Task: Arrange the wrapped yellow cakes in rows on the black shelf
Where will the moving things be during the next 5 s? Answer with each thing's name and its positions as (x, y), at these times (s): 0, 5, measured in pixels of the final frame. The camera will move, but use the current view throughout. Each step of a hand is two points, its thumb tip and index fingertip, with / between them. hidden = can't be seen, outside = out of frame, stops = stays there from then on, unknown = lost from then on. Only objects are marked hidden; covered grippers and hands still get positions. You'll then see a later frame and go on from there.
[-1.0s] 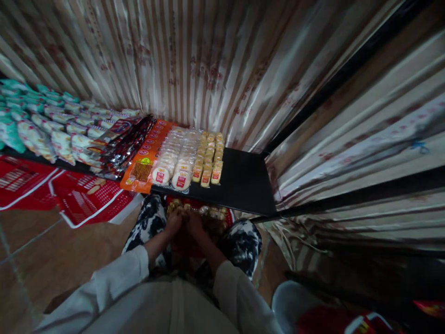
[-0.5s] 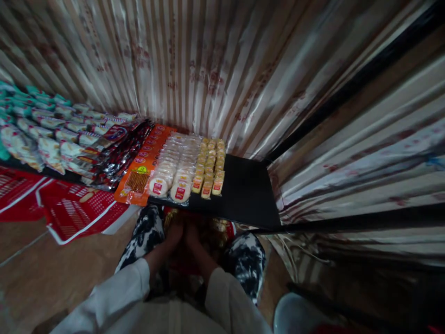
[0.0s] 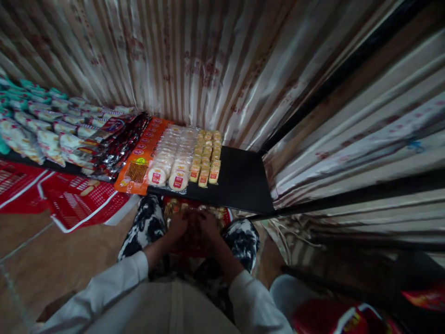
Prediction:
wrapped yellow cake: (193, 213) (224, 141)

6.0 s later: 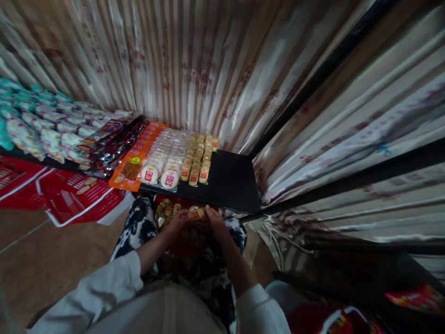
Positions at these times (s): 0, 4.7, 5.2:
wrapped yellow cake: (197, 214) (214, 148) (214, 148)
left hand: (192, 216)/(192, 213) (179, 207)/(180, 210) (179, 208)/(182, 211)
right hand: (206, 206)/(201, 214) (182, 212)/(178, 204) (190, 211)/(189, 205)

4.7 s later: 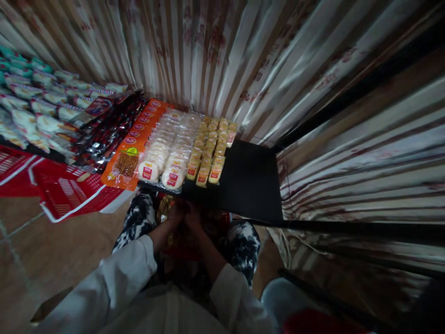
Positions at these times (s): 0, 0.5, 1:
wrapped yellow cake: hidden (188, 213) (214, 213)
left hand: (184, 205)/(185, 207) (182, 211)/(187, 214) (209, 218)/(212, 213)
right hand: (186, 211)/(182, 201) (196, 215)/(195, 206) (216, 216)/(219, 210)

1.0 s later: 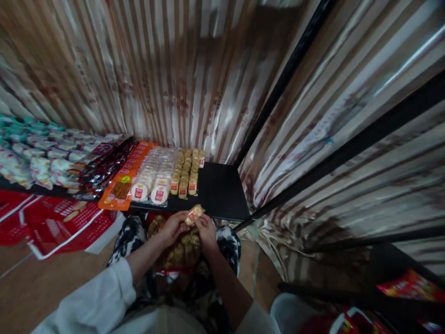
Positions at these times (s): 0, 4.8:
wrapped yellow cake: (194, 214) (203, 165)
right hand: (195, 216)/(199, 214) (178, 226)/(177, 224)

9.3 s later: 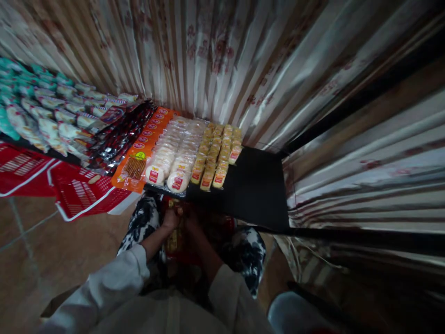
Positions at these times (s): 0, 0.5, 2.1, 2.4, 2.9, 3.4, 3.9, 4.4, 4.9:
wrapped yellow cake: (179, 212) (192, 218) (232, 159) stops
right hand: (179, 211)/(179, 208) (194, 228)/(193, 219) (237, 168)/(235, 162) (238, 168)/(239, 158) unknown

